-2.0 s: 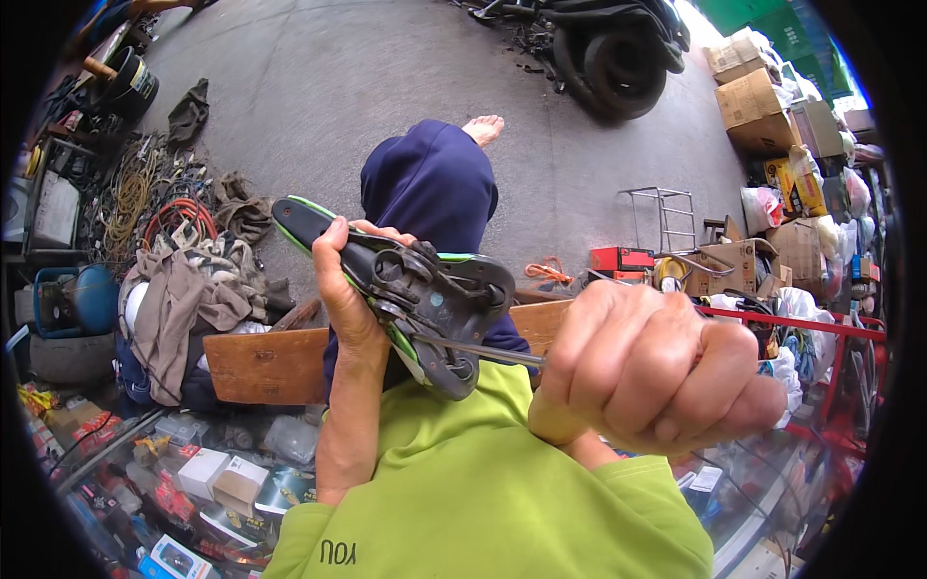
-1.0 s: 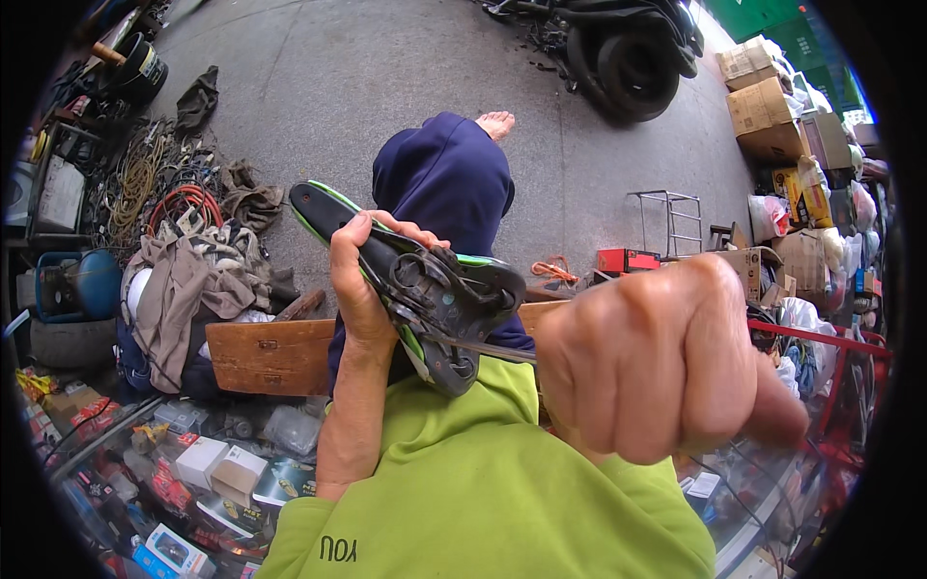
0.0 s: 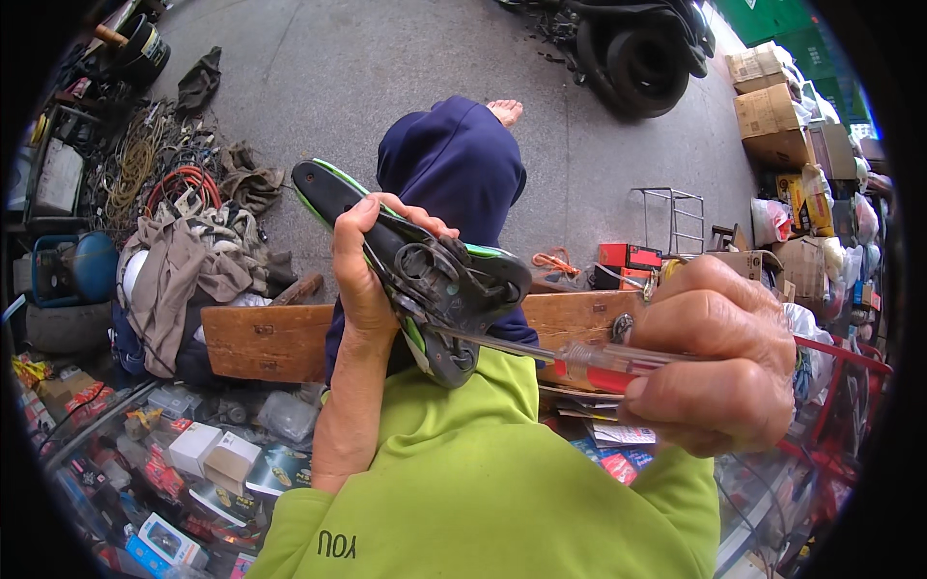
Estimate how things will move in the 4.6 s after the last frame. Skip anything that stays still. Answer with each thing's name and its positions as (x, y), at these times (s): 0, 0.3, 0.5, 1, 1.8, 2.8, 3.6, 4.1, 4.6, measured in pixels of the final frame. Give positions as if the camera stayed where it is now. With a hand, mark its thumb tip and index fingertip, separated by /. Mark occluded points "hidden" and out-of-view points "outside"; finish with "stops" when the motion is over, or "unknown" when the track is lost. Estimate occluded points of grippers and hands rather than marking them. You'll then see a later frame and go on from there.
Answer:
black and green bicycle saddle: (424, 275) (425, 274) (426, 275) (432, 278) (418, 286) (580, 331) (578, 340) (601, 336) (601, 336)
red-handled screwdriver: (565, 359) (569, 382) (578, 377) (587, 394) (648, 350) (623, 323) (608, 312) (634, 309) (551, 277)
left hand: (358, 198)/(404, 205) (370, 201)/(410, 212) (376, 205)/(416, 212) (386, 210)/(421, 216) (344, 219)/(381, 210) (593, 181)/(576, 169) (451, 238)/(421, 195) (260, 274)/(280, 253) (295, 249)/(274, 247)
right hand: (603, 409)/(637, 377) (618, 402)/(602, 385) (617, 396)/(639, 362) (649, 398)/(644, 381) (666, 370)/(696, 340) (612, 334)/(616, 316) (607, 328)/(606, 323) (625, 318)/(632, 315) (546, 294)/(558, 294)

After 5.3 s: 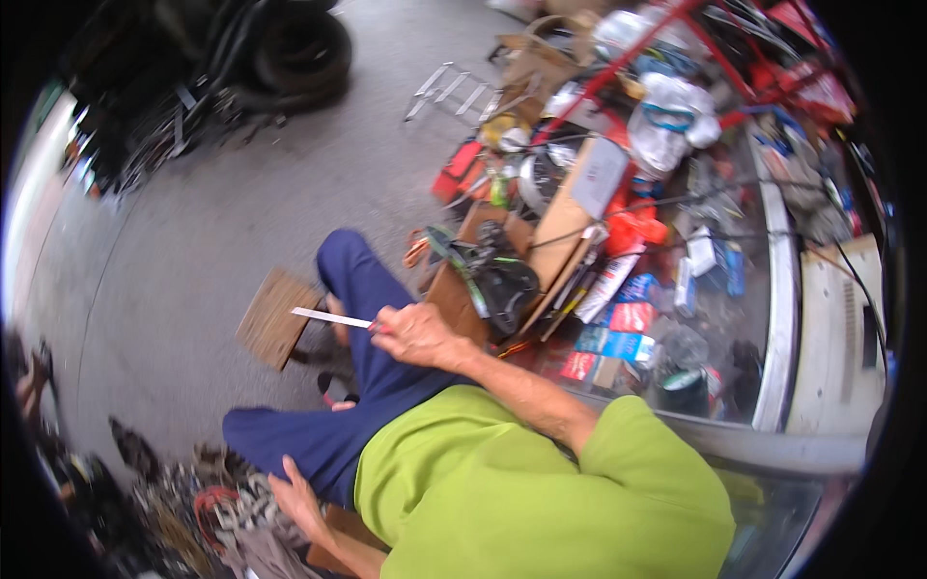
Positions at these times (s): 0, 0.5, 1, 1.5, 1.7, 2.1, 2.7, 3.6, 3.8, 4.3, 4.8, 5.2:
red-handled screwdriver: (368, 326) (311, 392) (293, 448) (308, 357) (303, 349) (244, 143) outside outside (477, 13) outside outside outside
left hand: (286, 458)/(272, 473) (287, 367)/(313, 358) (270, 422)/(289, 423) (286, 339)/(318, 341) (292, 334)/(315, 340) (254, 134)/(274, 145) outside outside outside outside outside outside
right hand: (375, 341)/(384, 329) (368, 392)/(380, 373) (397, 303)/(416, 263) (349, 303)/(369, 244) (361, 297)/(379, 245) (279, 148)/(272, 202) outside outside (469, 11)/(469, 11) outside outside outside

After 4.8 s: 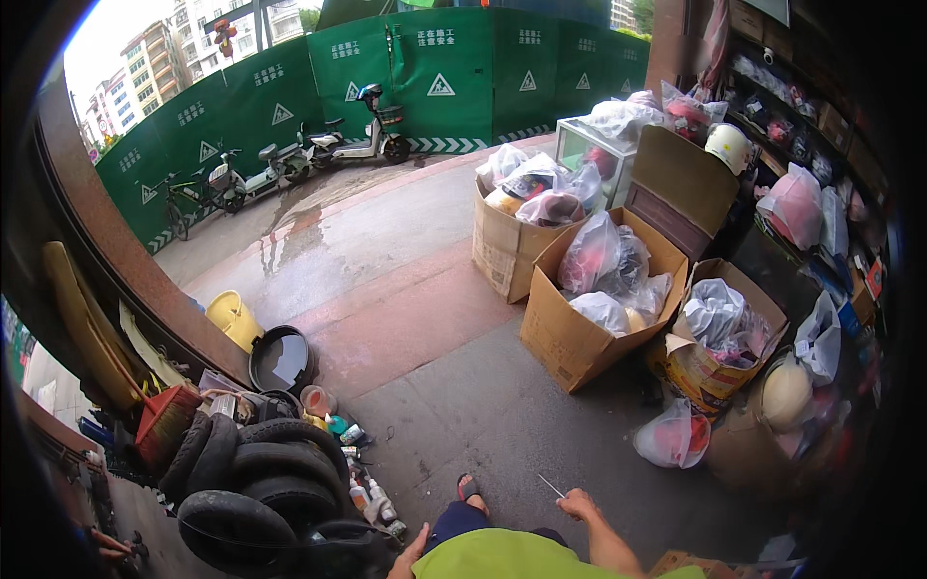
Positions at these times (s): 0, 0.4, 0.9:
red-handled screwdriver: (563, 496) (589, 502) (580, 485)
left hand: (432, 530)/(444, 544) (430, 467)/(438, 476) (455, 459)/(461, 471)
right hand: (559, 501)/(566, 510) (585, 505)/(593, 511) (573, 483)/(573, 496)

